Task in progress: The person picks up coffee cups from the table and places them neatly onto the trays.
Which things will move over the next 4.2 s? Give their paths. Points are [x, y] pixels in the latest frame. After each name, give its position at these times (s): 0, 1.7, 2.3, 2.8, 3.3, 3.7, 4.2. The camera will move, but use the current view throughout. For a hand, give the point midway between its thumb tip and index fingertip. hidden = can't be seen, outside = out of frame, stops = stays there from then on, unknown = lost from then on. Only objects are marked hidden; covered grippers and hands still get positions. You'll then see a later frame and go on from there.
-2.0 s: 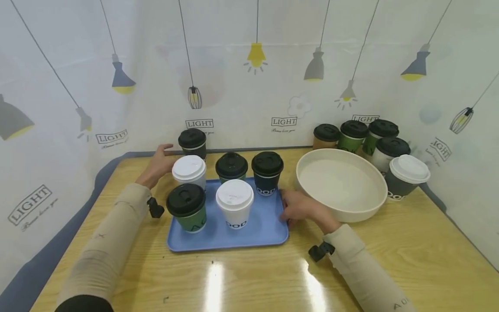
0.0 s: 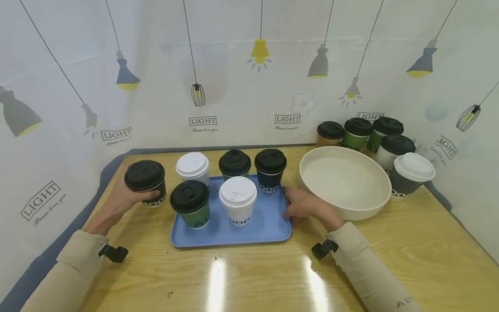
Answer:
black coffee cup with black lid: [147, 183] [267, 226] [278, 212] [275, 200] stops
left hand: [160, 177] [276, 218] [285, 203] [281, 194] [272, 212] [261, 225] [155, 163]

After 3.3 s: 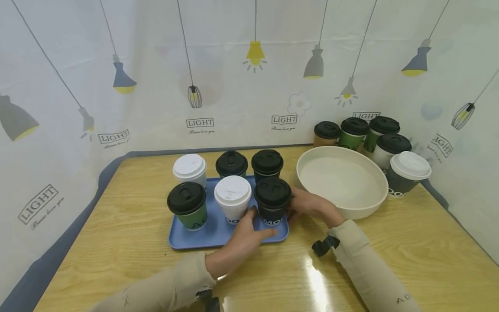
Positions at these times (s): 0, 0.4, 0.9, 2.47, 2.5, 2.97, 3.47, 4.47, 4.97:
black coffee cup with black lid: [273, 201] [273, 201] [273, 201] [238, 192] [235, 191] [212, 178] [200, 167] stops
blue rectangular tray: [229, 213] [229, 213] [229, 213] [198, 203] [196, 202] [177, 190] [167, 180] stops
left hand: [268, 212] [257, 225] [151, 165] unknown
right hand: [276, 199] [278, 199] [275, 199] [252, 190] [250, 189] [231, 179] [219, 174] [223, 176] [270, 169]

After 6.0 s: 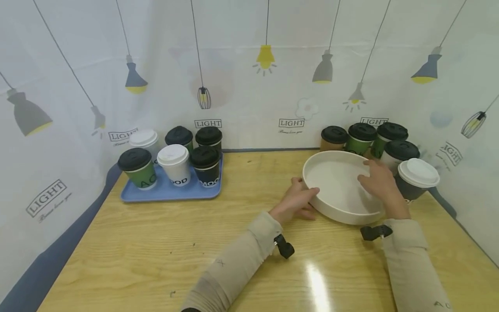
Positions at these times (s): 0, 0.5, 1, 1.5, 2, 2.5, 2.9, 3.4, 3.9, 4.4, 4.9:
round cream tray: [347, 186] [346, 186] [323, 191] [283, 194] [269, 193] stops
dark coffee cup with white lid: [415, 179] [415, 179] [415, 179] [415, 179] [415, 179] [415, 179] [414, 181] [412, 181] [411, 181] [390, 170] [365, 161]
left hand: [309, 182] [306, 183] [282, 184] [245, 184] [231, 184] stops
right hand: [358, 168] [362, 171] [347, 170] [314, 181] [314, 170] [410, 148] [413, 164] [406, 170] [403, 169] [386, 160] [362, 152]

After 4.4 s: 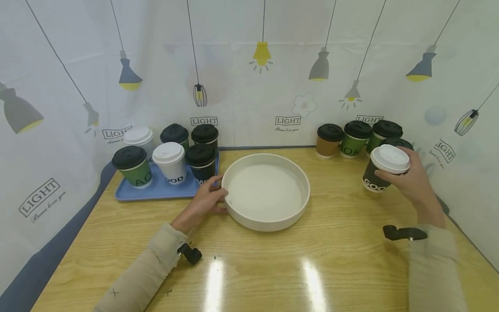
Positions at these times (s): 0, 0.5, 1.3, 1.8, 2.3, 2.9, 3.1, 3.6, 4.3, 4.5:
dark coffee cup with white lid: [385, 168] [360, 160] [300, 152] [269, 160] [254, 163] [248, 160] stops
right hand: [381, 158] [357, 151] [299, 146] [269, 153] [255, 156] [249, 153] [249, 152] [268, 151] [361, 151] [386, 151]

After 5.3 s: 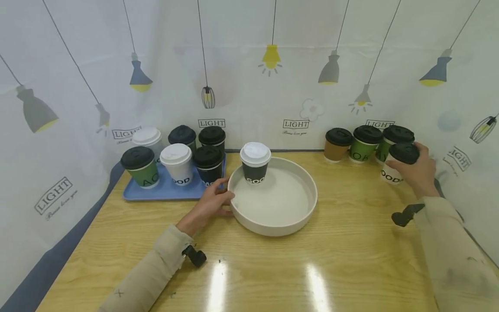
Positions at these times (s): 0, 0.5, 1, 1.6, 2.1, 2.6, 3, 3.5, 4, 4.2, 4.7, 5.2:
white coffee cup with black lid: [398, 164] [396, 165] [377, 166] [340, 160] [308, 154] [288, 161] stops
right hand: [396, 151] [394, 153] [373, 152] [336, 151] [307, 145] [288, 151] [285, 154] [284, 155] [297, 156] [313, 156] [379, 145] [396, 135]

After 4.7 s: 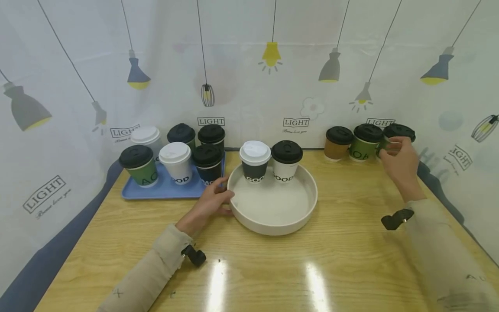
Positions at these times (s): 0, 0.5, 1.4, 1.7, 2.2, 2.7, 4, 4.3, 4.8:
green coffee cup with black lid: [396, 139] [393, 144] [390, 143] [392, 147] [390, 160] [378, 168] [325, 167] [301, 171] [260, 180]
right hand: [380, 144] [397, 134] [389, 133] [391, 137] [387, 149] [373, 158] [321, 156] [298, 162] [260, 169]

